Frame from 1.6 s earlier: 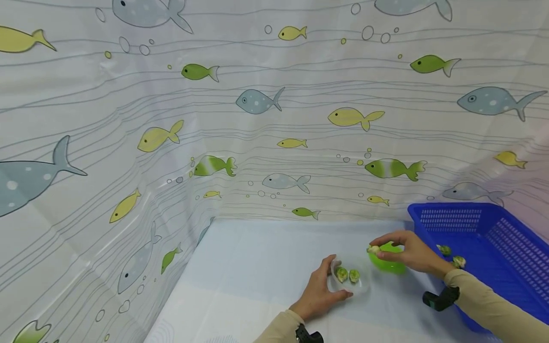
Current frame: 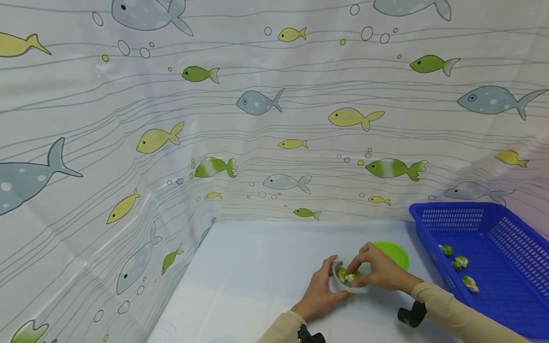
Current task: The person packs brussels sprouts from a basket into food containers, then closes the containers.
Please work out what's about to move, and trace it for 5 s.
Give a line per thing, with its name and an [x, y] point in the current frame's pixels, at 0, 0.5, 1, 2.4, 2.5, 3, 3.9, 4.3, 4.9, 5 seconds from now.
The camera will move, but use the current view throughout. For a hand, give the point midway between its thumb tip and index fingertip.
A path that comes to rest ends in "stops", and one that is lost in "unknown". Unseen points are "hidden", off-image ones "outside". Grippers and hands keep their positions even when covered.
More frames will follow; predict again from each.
right hand: [345, 282] [343, 285] [341, 286] [342, 284] [344, 281] [365, 259] [440, 239] [456, 248] [462, 261] [463, 262]

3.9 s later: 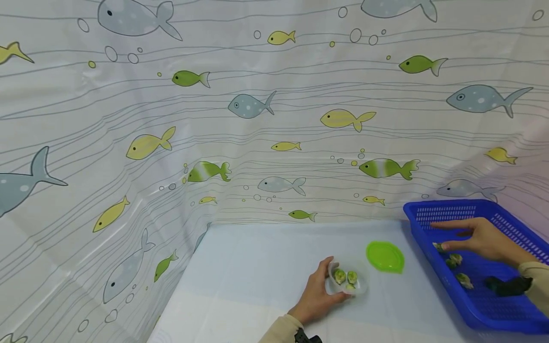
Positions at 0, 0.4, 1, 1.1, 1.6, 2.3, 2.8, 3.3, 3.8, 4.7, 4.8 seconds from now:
whitish brussels sprout: [456, 258] [456, 258] [456, 258] [456, 258] [456, 255] [454, 254] [453, 254] [453, 255] [456, 256] [461, 246] [460, 245]
right hand: [434, 238] [450, 246] [456, 258] [457, 259] [454, 257] [450, 254] [449, 255] [449, 254] [450, 257] [455, 246] [454, 244]

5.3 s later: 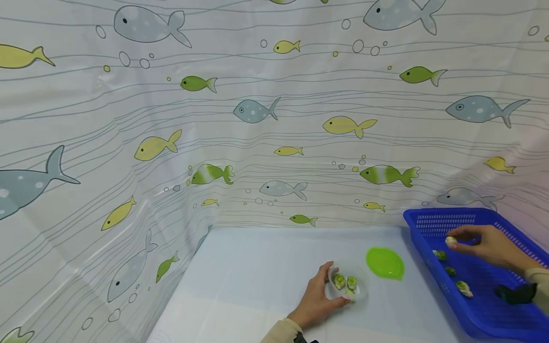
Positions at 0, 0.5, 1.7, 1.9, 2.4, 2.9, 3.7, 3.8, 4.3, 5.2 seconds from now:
whitish brussels sprout: [451, 242] [437, 241] [389, 257] [379, 261] [365, 269] [356, 279] [343, 283] [343, 284] [341, 284] hidden
right hand: [444, 244] [432, 242] [382, 257] [373, 263] [359, 271] [348, 280] [335, 287] [335, 287] [333, 288] [330, 287]

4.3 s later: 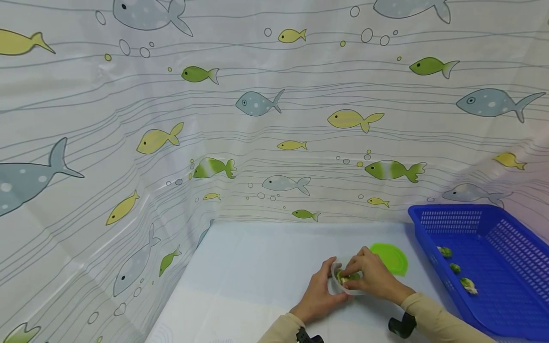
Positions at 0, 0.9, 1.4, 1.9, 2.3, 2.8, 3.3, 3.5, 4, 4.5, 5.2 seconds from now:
right hand: [337, 284] [334, 283] [336, 285] [348, 272] [389, 248] [435, 243] [449, 251] [449, 253] [443, 252] stops

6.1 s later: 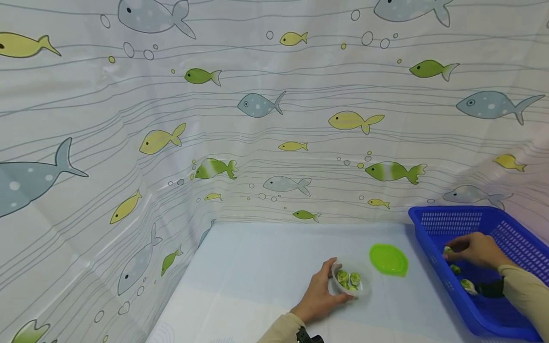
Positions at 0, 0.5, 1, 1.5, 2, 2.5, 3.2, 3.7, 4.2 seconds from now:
green and white brussels sprout: [448, 251] [444, 240] [436, 233] [421, 228] [403, 230] [382, 244] [359, 262] [354, 267] [352, 268]
right hand: [444, 254] [441, 243] [432, 237] [418, 230] [399, 233] [375, 245] [351, 264] [347, 269] [345, 270]

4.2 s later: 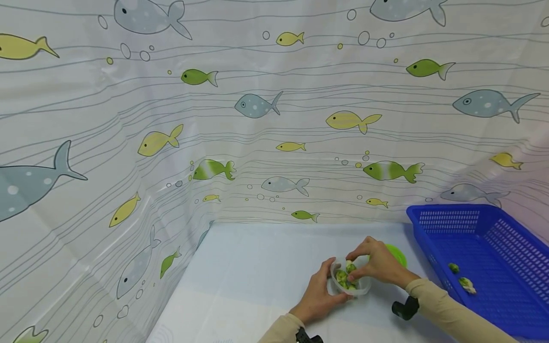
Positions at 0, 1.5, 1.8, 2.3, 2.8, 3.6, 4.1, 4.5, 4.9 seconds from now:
right hand: [343, 270] [342, 277] [342, 276] [344, 273] [345, 270] [368, 245] [410, 231] [438, 234] [447, 247]

